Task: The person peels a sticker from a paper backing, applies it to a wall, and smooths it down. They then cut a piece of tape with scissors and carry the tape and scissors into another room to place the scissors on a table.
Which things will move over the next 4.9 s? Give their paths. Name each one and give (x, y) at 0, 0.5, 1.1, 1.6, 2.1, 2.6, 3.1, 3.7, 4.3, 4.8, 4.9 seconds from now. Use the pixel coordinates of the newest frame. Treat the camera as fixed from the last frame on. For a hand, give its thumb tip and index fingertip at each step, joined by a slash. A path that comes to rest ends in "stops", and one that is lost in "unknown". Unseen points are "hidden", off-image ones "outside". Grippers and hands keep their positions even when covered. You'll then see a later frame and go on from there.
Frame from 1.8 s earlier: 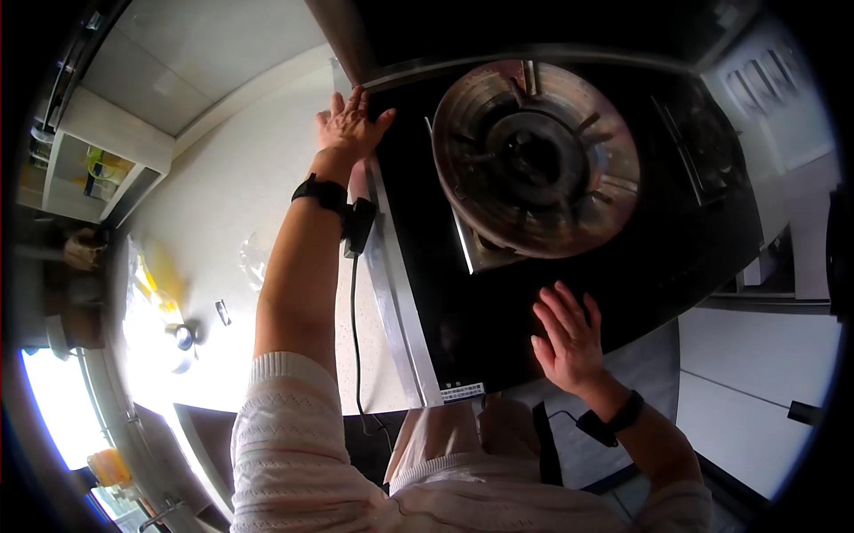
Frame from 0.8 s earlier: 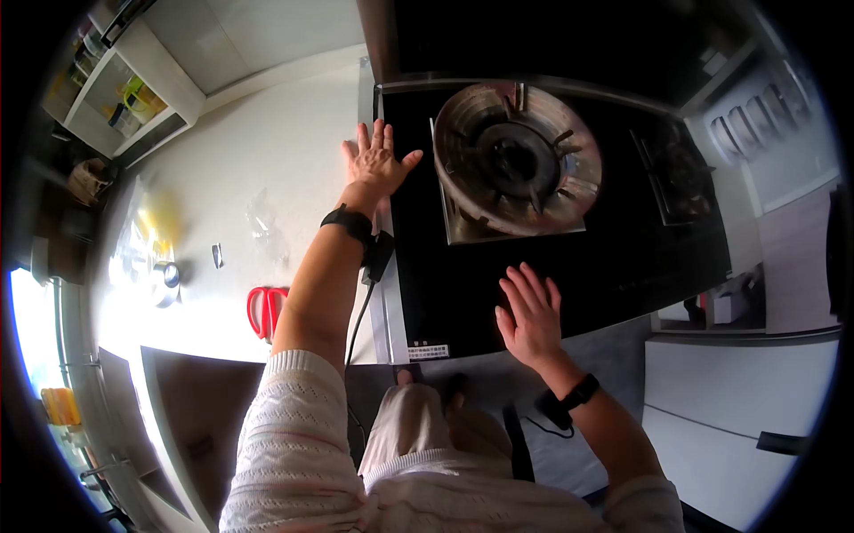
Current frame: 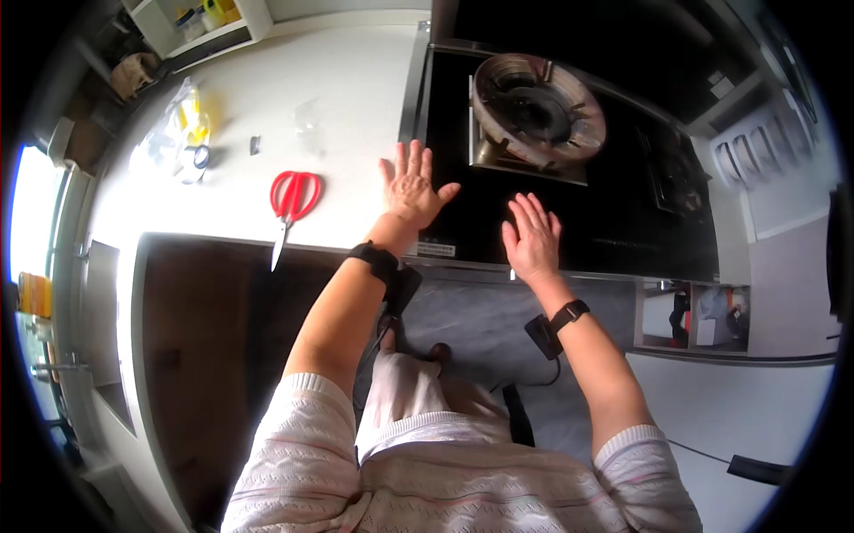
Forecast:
small silver foil sticker: (255, 144) (255, 144) (255, 144) (249, 148) (242, 153) (239, 264) (185, 412) outside outside outside outside
left hand: (457, 181)/(425, 144) (444, 292)/(415, 238) (225, 192)/(227, 189) (251, 139)/(252, 141) (233, 148)/(238, 152) (221, 266)/(225, 263) (175, 418)/(180, 414) outside outside unknown
right hand: (507, 222)/(514, 200) (507, 222)/(512, 199) (365, 196)/(362, 188) (316, 204)/(314, 197) (269, 179)/(276, 177) (250, 267)/(252, 265) (196, 411)/(200, 407) (195, 531)/(195, 531) outside outside outside

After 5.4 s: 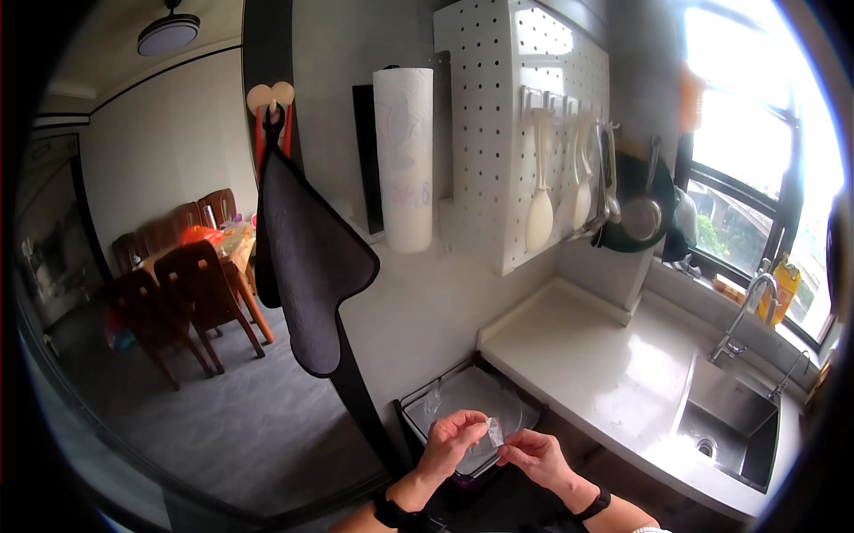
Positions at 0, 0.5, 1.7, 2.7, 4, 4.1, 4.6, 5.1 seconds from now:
small silver foil sticker: (495, 432) (496, 430) (529, 385) (536, 345) (455, 46) (430, 11) (428, 14) (423, 14)
left hand: (483, 422)/(487, 420) (482, 407)/(480, 407) (404, 16)/(427, 17) (503, 145)/(504, 137) (454, 31)/(445, 35) (432, 2)/(420, 4) (430, 8)/outside (423, 6)/outside
right hand: (503, 446)/(501, 445) (507, 445)/(504, 443) (535, 393)/(533, 395) (543, 351)/(537, 352) (556, 343)/(551, 335) (564, 350)/(561, 343) (576, 379)/(576, 372) (574, 380)/(574, 377)

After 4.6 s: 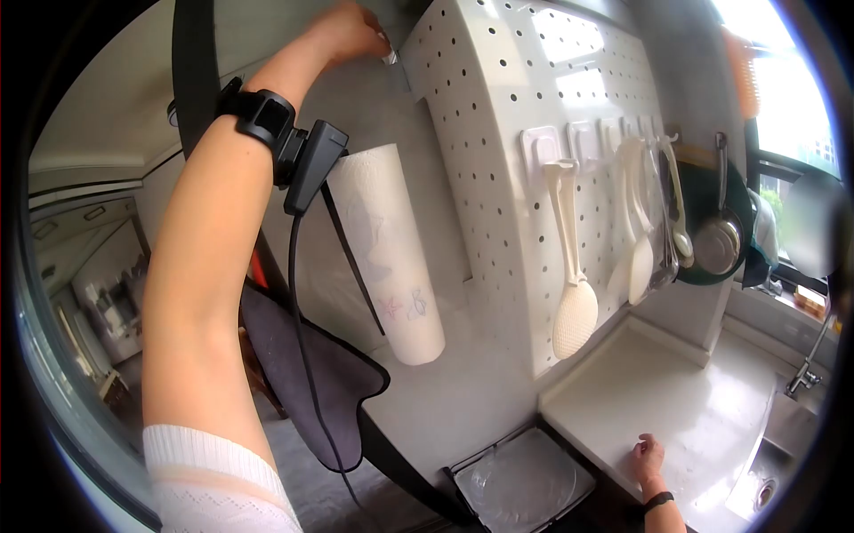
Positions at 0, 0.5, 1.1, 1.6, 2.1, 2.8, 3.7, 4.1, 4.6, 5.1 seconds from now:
small silver foil sticker: (388, 55) (389, 55) hidden hidden (389, 50) (387, 48) (392, 64) (390, 73) (388, 101) (390, 86)
left hand: (385, 48)/(376, 38) (382, 46)/(375, 32) (388, 54)/(378, 36) (384, 53)/(374, 27) (377, 41)/(374, 30) (375, 33)/(373, 28) (389, 47)/(386, 44) (386, 54)/(387, 48) (387, 78)/(389, 75) (387, 65)/(388, 63)

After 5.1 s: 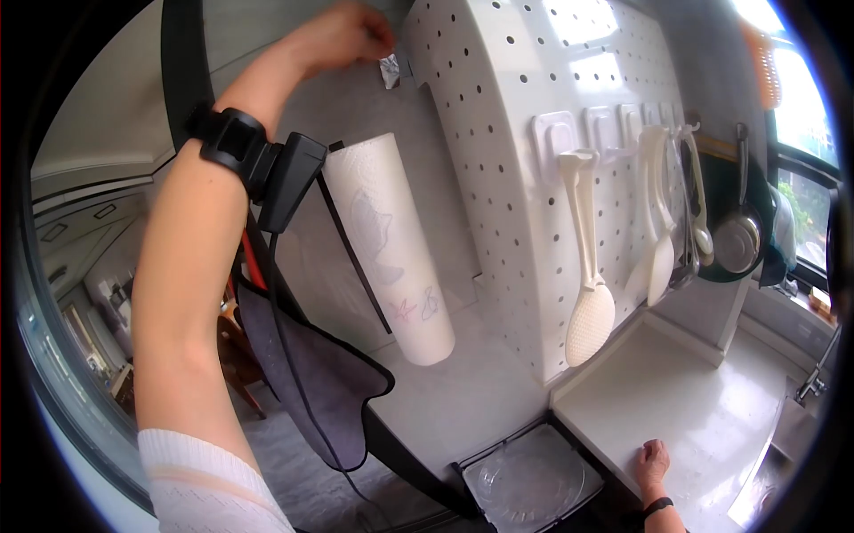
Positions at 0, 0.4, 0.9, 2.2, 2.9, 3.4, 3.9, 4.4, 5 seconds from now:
small silver foil sticker: (390, 71) (390, 64) (388, 59) (532, 458) (419, 170) (395, 61) (396, 52) stops
small white paper backing: hidden hidden hidden hidden (606, 443) (627, 448) stops
left hand: (385, 48)/(386, 47) (383, 41)/(385, 39) (382, 36)/(382, 34) (533, 431)/(542, 425) (386, 125)/(392, 122) (389, 42)/(387, 39) (383, 35)/(384, 28) (383, 31)/(385, 24) (384, 21)/(383, 20)
right hand: (646, 448)/(648, 445) (646, 448)/(648, 445) (646, 448)/(648, 445) (622, 446)/(617, 419) (609, 437)/(608, 439) (631, 453)/(631, 455) stops

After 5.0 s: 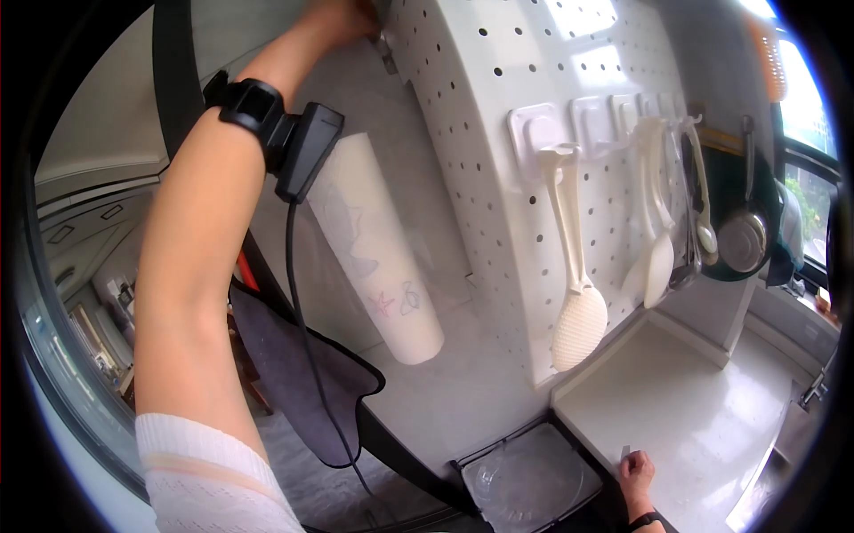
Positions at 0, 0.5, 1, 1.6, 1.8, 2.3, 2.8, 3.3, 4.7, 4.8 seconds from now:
left hand: (369, 20)/(369, 19) (337, 41)/(371, 24) (330, 55)/(384, 37) (335, 69)/(384, 54) (341, 70)/(386, 57) (328, 47)/(365, 23) (335, 60)/(375, 36) (338, 73)/(383, 54) (335, 56)/(372, 35) (336, 47)/(373, 23)

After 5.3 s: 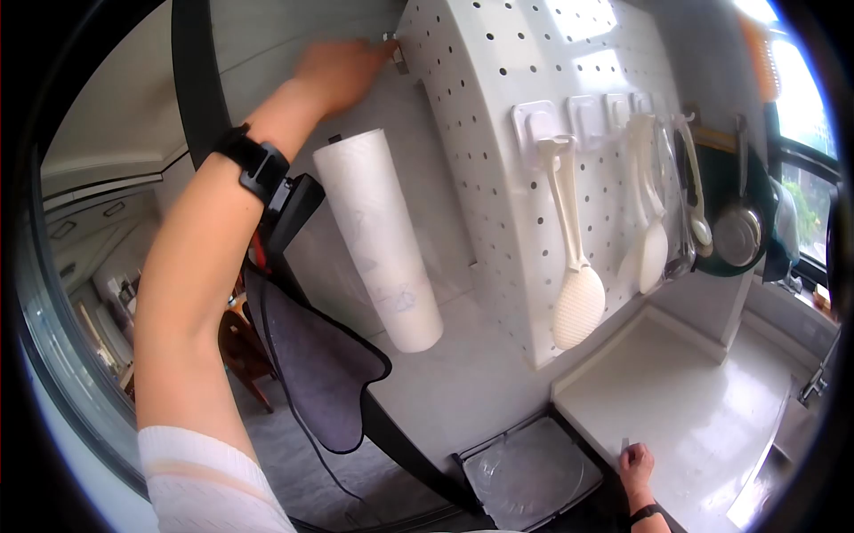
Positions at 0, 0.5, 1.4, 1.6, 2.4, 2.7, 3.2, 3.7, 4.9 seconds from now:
small white paper backing: (626, 444) (625, 444) (625, 444) (626, 443) (625, 443) (626, 443) (626, 443) (625, 444) outside
left hand: (358, 60)/(393, 38) (352, 63)/(395, 40) (348, 61)/(392, 41) (354, 72)/(391, 54) (340, 58)/(381, 28) (349, 53)/(389, 24) (346, 71)/(386, 48) (345, 76)/(392, 54) (418, 520)/(432, 518)
right hand: (628, 450)/(630, 451) (627, 450)/(630, 451) (627, 451)/(629, 452) (628, 452)/(629, 452) (628, 449)/(630, 451) (628, 449)/(630, 451) (629, 449)/(630, 451) (627, 451)/(629, 452) outside

